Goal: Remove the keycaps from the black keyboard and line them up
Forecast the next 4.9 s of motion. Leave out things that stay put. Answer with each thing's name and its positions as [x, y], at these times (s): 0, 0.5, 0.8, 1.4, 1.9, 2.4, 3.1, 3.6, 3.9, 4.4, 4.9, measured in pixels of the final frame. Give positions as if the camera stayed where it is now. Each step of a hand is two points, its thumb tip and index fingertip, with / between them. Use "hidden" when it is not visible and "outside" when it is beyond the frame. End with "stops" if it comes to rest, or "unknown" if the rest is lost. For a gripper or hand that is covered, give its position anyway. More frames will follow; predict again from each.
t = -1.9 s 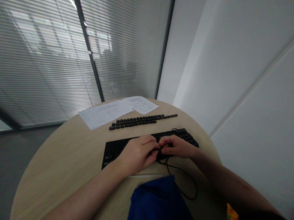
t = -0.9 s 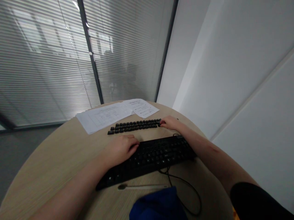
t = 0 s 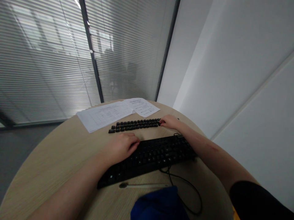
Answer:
black wire keycap puller: hidden hidden [187, 122] [182, 126] [177, 130] [176, 136] [175, 136] [174, 138] [174, 138] [175, 137] [178, 134]
left hand: [138, 144]/[138, 147] [138, 143]/[138, 147] [137, 143]/[138, 145] [136, 143]/[136, 142] [130, 145]/[127, 148] [129, 142]/[124, 147] [129, 142]/[124, 146] [129, 142]/[123, 147] [129, 142]/[124, 146] [130, 142]/[123, 147] [131, 141]/[130, 140]
right hand: [161, 125]/[160, 124] [161, 122]/[162, 122] [191, 112]/[178, 118] [184, 123]/[180, 124] [177, 126]/[174, 130] [173, 132]/[174, 136] [172, 133]/[173, 138] [172, 135]/[173, 140] [171, 138]/[172, 142] [172, 135]/[173, 140] [177, 129]/[176, 133]

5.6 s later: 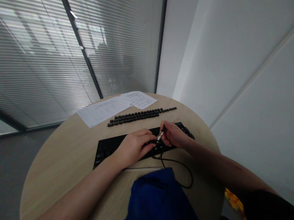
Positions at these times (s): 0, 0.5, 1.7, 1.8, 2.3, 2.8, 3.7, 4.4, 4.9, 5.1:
black wire keycap puller: [163, 131] [162, 136] [168, 136] [168, 136] hidden hidden hidden [183, 108] [174, 119] [174, 120]
black keycap: [157, 141] [157, 148] [157, 141] [157, 141] [164, 112] [161, 114] stops
left hand: [155, 144]/[159, 141] [155, 151]/[157, 149] [154, 143]/[156, 141] [155, 144]/[157, 141] [130, 127]/[131, 126] [110, 118]/[110, 121] [117, 121]/[116, 126] [123, 126]/[121, 129] [126, 132]/[123, 135] [124, 131]/[121, 135]
right hand: [163, 121]/[162, 129] [161, 126]/[160, 134] [157, 142]/[155, 141] [158, 144]/[156, 142] [165, 114]/[165, 114] [163, 115]/[162, 115] [162, 116]/[162, 115] [184, 98]/[178, 107] [173, 117]/[172, 118] [175, 115]/[173, 119]

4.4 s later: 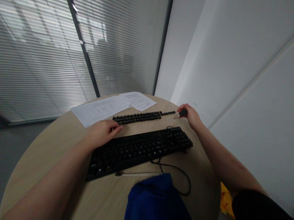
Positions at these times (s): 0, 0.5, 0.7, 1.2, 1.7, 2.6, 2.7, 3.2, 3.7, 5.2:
black wire keycap puller: [183, 113] [174, 124] [174, 124] [175, 129] [175, 128] [175, 129] [175, 129] [174, 130] [176, 131] [179, 127]
left hand: [122, 128]/[119, 131] [124, 134]/[121, 137] [122, 133]/[119, 137] [118, 131]/[112, 137] [121, 133]/[117, 138] stops
right hand: [185, 103]/[178, 111] [174, 122]/[172, 122] [175, 119]/[172, 124] [174, 123]/[174, 128] [175, 121]/[172, 128] [174, 122]/[172, 130] [174, 122]/[172, 130] [170, 127]/[172, 133] [172, 125]/[173, 132] [179, 119]/[178, 126]

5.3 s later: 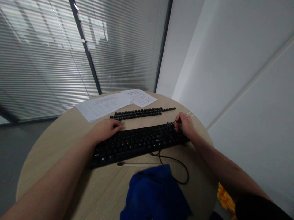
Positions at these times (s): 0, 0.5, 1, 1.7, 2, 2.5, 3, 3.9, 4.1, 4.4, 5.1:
black wire keycap puller: [179, 122] [167, 130] [167, 132] [174, 131] [172, 137] [175, 136] hidden hidden hidden hidden [175, 108]
black keycap: [171, 128] [158, 139] [158, 145] [151, 131] [156, 134] [158, 129] [164, 114] stops
left hand: [122, 127]/[120, 129] [154, 144]/[159, 138] [157, 148]/[158, 145] [151, 134]/[151, 132] [154, 137]/[155, 133] [153, 141]/[154, 130] [124, 123]/[123, 126] [123, 124]/[122, 126] [122, 124]/[121, 126] [119, 123]/[119, 125] [121, 126]/[119, 129]
right hand: [179, 113]/[177, 120] [168, 122]/[165, 130] [167, 124]/[165, 133] [169, 121]/[170, 130] [160, 134]/[158, 138] [159, 132]/[158, 131] [165, 115]/[165, 115] [164, 114]/[164, 114] [164, 114]/[164, 114] [172, 104]/[170, 107] [175, 106]/[174, 106]

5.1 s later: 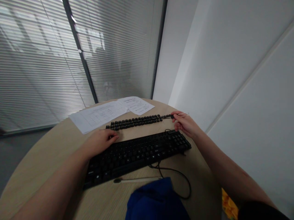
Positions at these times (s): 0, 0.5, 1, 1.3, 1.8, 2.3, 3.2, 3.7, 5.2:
black wire keycap puller: [173, 116] [183, 121] [175, 131] [175, 131] [175, 131] [175, 131] [178, 133] [179, 133] [170, 144]
black keycap: hidden hidden hidden hidden hidden hidden hidden [173, 139] [161, 160]
left hand: [118, 137]/[117, 140] [120, 138]/[119, 141] [120, 138]/[119, 141] [120, 139]/[119, 142] [121, 139]/[119, 142] [120, 139]/[119, 142] [120, 140]/[119, 143] [120, 140]/[119, 143] [158, 164]/[159, 163]
right hand: [173, 115]/[172, 114] [185, 116]/[182, 119] [172, 125]/[174, 130] [172, 124]/[173, 130] [172, 127]/[173, 132] [171, 130]/[173, 135] [174, 128]/[175, 134] [177, 126]/[178, 130] [167, 132]/[167, 145]

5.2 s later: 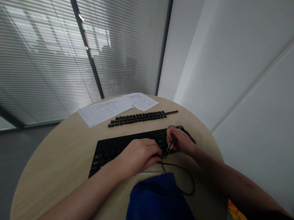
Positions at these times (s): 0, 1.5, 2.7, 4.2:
black wire keycap puller: [174, 139] [179, 137] hidden hidden
black keycap: [164, 155] [169, 136] [171, 115] [169, 116]
left hand: [161, 159]/[161, 157] [155, 148]/[158, 138] [132, 135]/[127, 139] [129, 136]/[124, 139]
right hand: [171, 127]/[171, 140] [169, 139]/[167, 136] [172, 116]/[172, 115] [170, 117]/[170, 116]

